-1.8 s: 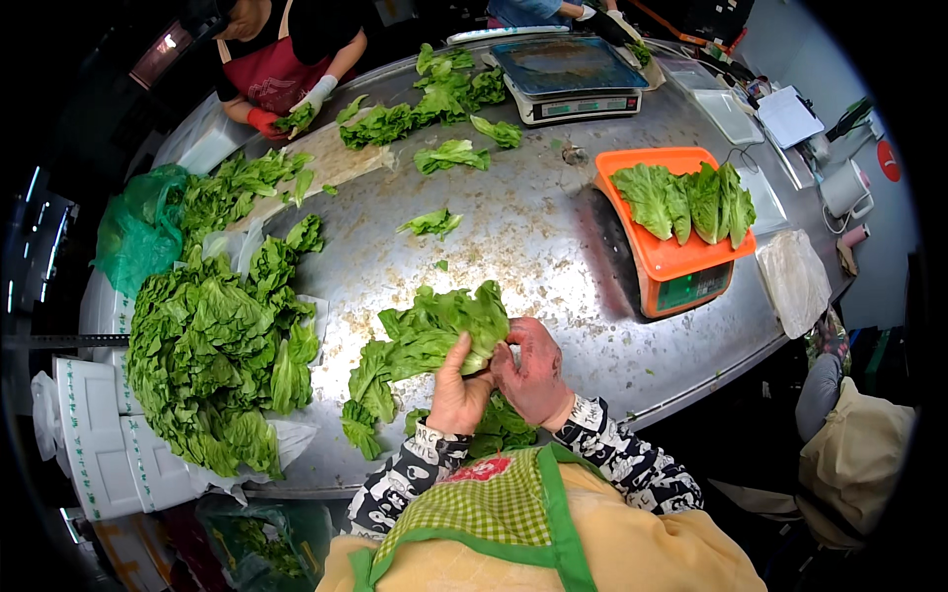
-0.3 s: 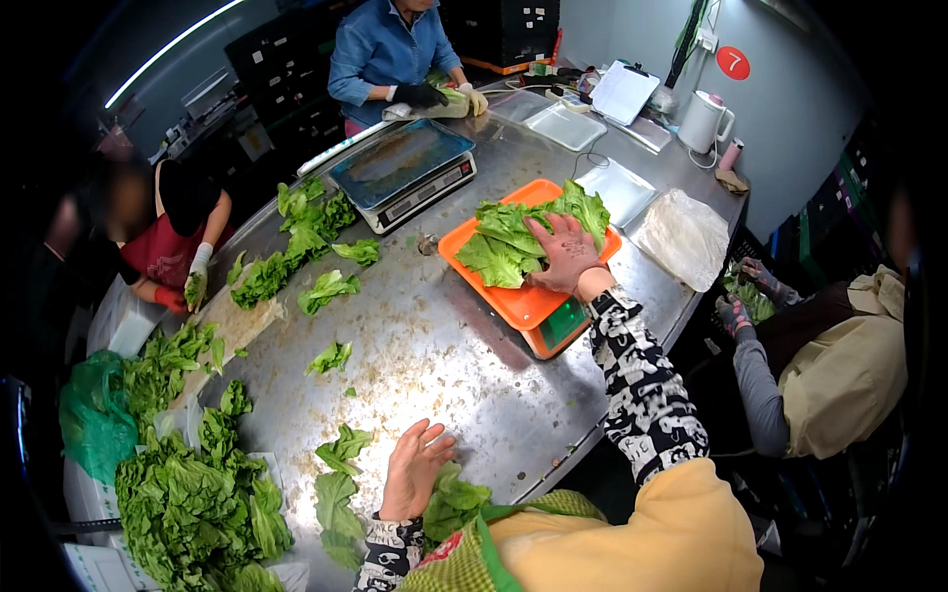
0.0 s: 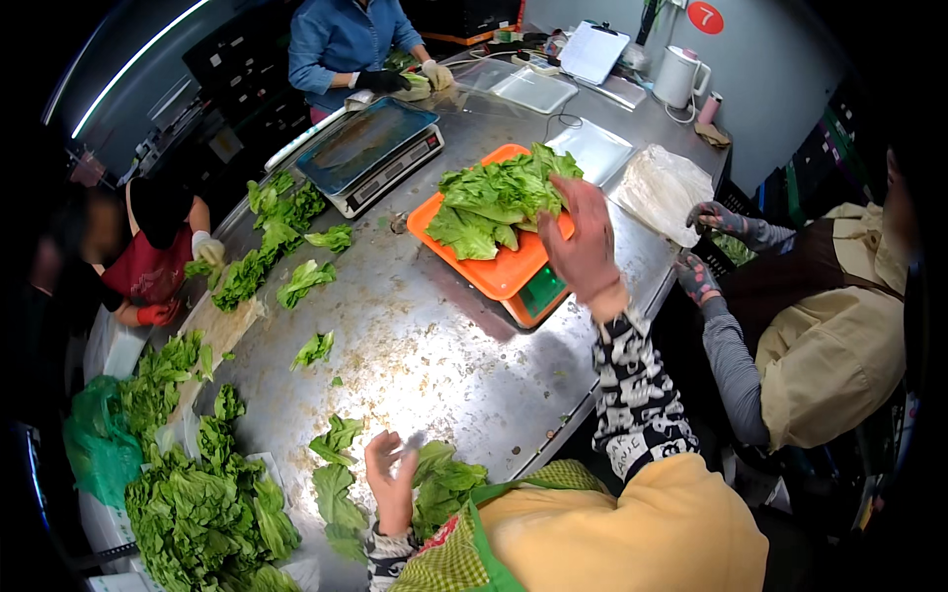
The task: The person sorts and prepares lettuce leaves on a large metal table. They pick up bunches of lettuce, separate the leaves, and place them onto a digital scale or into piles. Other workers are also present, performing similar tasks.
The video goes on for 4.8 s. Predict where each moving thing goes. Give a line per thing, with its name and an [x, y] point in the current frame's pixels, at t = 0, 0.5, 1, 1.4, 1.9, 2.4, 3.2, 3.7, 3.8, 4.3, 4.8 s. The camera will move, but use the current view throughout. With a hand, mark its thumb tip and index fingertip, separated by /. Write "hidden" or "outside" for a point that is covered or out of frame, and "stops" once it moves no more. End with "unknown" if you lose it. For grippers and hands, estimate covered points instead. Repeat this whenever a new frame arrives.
broad light green lettuce head: [273, 517] [273, 517] [273, 517] [272, 511] [351, 491] [391, 487] [309, 463] [380, 354] [379, 356] [374, 345] [425, 294]
bunch of loose outer lettuce leaves: [338, 491] [338, 491] [328, 511] [334, 515] stops
left hand: [412, 454]/[390, 434] [454, 498]/[444, 471] [324, 536]/[307, 525] [283, 520]/[265, 529] [362, 501]/[329, 486] [279, 568]/[260, 570] [338, 492]/[335, 480] [396, 418]/[392, 406] [404, 407]/[399, 394] [380, 398]/[383, 392] [381, 415]/[384, 411]
right hand: [537, 225]/[546, 182] [443, 458]/[433, 446] [411, 459]/[399, 449] [373, 483]/[358, 470] [372, 480]/[318, 463] [421, 480]/[389, 463] [341, 483]/[335, 436] [412, 402]/[399, 367] [413, 403]/[406, 366] [399, 396]/[396, 345] [435, 335]/[431, 311]

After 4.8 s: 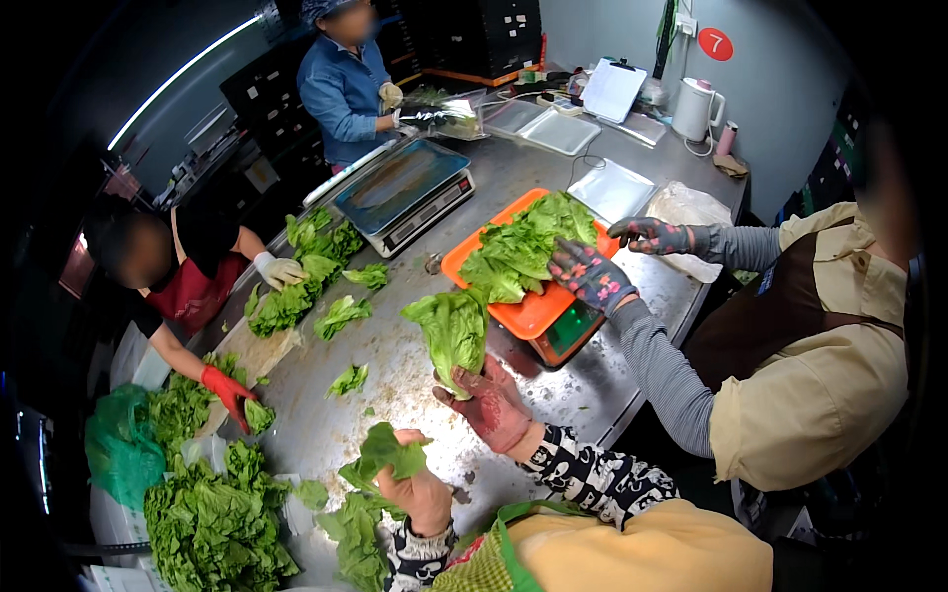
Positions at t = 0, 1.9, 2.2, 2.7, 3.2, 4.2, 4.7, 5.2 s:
broad light green lettuce head: [452, 334] [510, 254] [510, 254] [510, 254] [510, 254] [510, 254] hidden hidden
flat fan-shaped lettuce piece: [381, 456] [370, 470] [383, 469] [395, 467] [421, 447] [437, 450] [405, 469] [406, 455]
left hand: [409, 442]/[412, 439] [390, 472]/[397, 462] [401, 472]/[404, 472] [435, 482]/[425, 483] [421, 369]/[414, 339] [411, 318]/[408, 307] [431, 495]/[423, 477] [380, 554]/[370, 546]
right hand: [461, 371]/[458, 349] [472, 369]/[464, 342] [559, 284]/[555, 269] [513, 314]/[519, 293] [525, 295]/[537, 286] [495, 463]/[492, 439] [454, 488]/[438, 470] [459, 502]/[448, 474]

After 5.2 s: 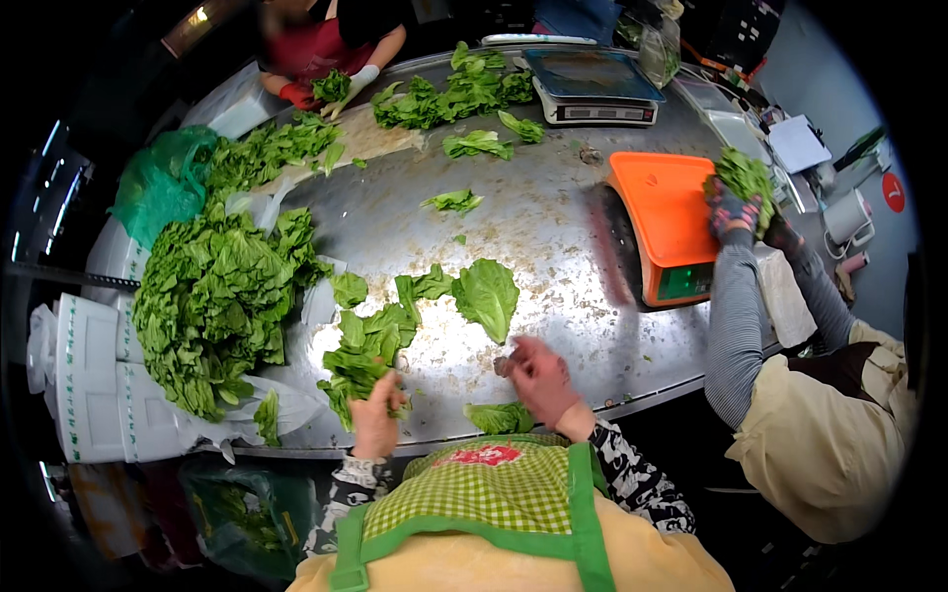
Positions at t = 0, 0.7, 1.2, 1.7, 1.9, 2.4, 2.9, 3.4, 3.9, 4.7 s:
flat fan-shaped lettuce piece: [486, 296] [492, 319] [556, 289] [550, 286] [555, 277] stops
bunch of loose outer lettuce leaves: [367, 352] [367, 352] [372, 358] [377, 341] [377, 339] [393, 289] [427, 281] [304, 322] [178, 505] hidden
single green lettuce leaf: [499, 417] [499, 417] [499, 417] [499, 417] [485, 406] [456, 223] hidden hidden hidden hidden
left hand: [394, 379]/[387, 366] [489, 381]/[492, 352] [369, 401]/[329, 368] [371, 387]/[365, 365] [372, 386]/[368, 367] [374, 305]/[361, 296] [408, 311]/[389, 295] [313, 332]/[316, 316] [173, 503]/[182, 511] [181, 284]/[171, 250]
right hand: [504, 371]/[513, 337] [498, 349]/[512, 313] [562, 294]/[599, 276] [529, 354]/[544, 331] [515, 412]/[518, 385] [478, 233]/[487, 215] [457, 263]/[463, 253] [326, 373]/[315, 323] [323, 397]/[312, 367] [381, 424]/[380, 399]

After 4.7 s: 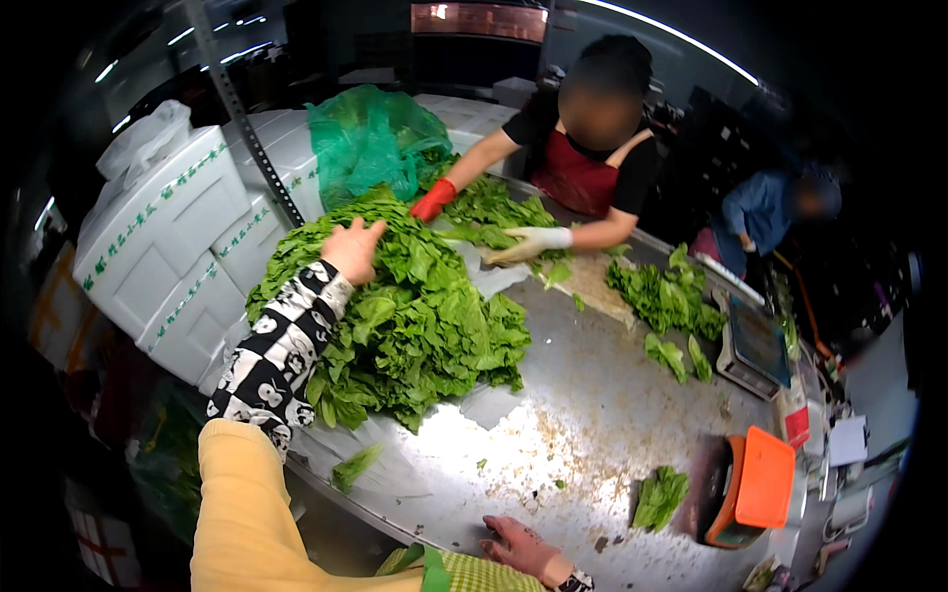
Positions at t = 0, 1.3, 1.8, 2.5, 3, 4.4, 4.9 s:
short lettuce head: hidden [603, 420] [592, 434] [584, 436] [562, 454] [535, 431] [536, 457]
small ruffled lettuce head: hidden [538, 455] [538, 455] [510, 455] [527, 446] [500, 421] [508, 437]
long leafy lettuce head: hidden [659, 509] [659, 509] [659, 509] [659, 509] [659, 509] [631, 494]
left hand: [364, 269]/[378, 227] [537, 496]/[540, 484] [545, 486]/[551, 479] [522, 479]/[520, 464] [549, 469]/[548, 452] [520, 448]/[522, 431] [515, 476]/[527, 451]
right hand: [483, 543]/[486, 518] [610, 459]/[617, 453] [603, 460]/[583, 465] [580, 461]/[588, 449] [587, 484]/[574, 484] [544, 533]/[552, 521] [629, 508]/[635, 491]

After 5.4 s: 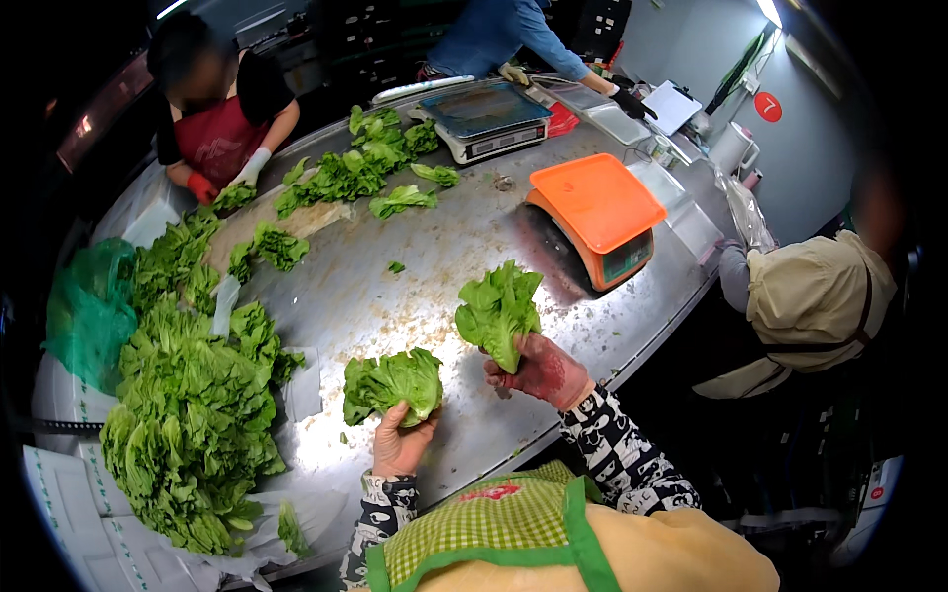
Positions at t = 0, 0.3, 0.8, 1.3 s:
short lettuce head: [410, 380] [501, 295] [591, 191] [591, 201]
small ruffled lettuce head: [366, 389] [460, 299] [568, 193] [574, 198]
long leafy lettuce head: [499, 311] [575, 244] [644, 168] [653, 164]
left hand: [403, 403]/[404, 378] [489, 315]/[479, 298] [594, 206]/[580, 196] [593, 209]/[552, 188]
right hand: [522, 335]/[492, 328] [587, 286]/[562, 270] [640, 191]/[635, 179] [660, 190]/[640, 184]

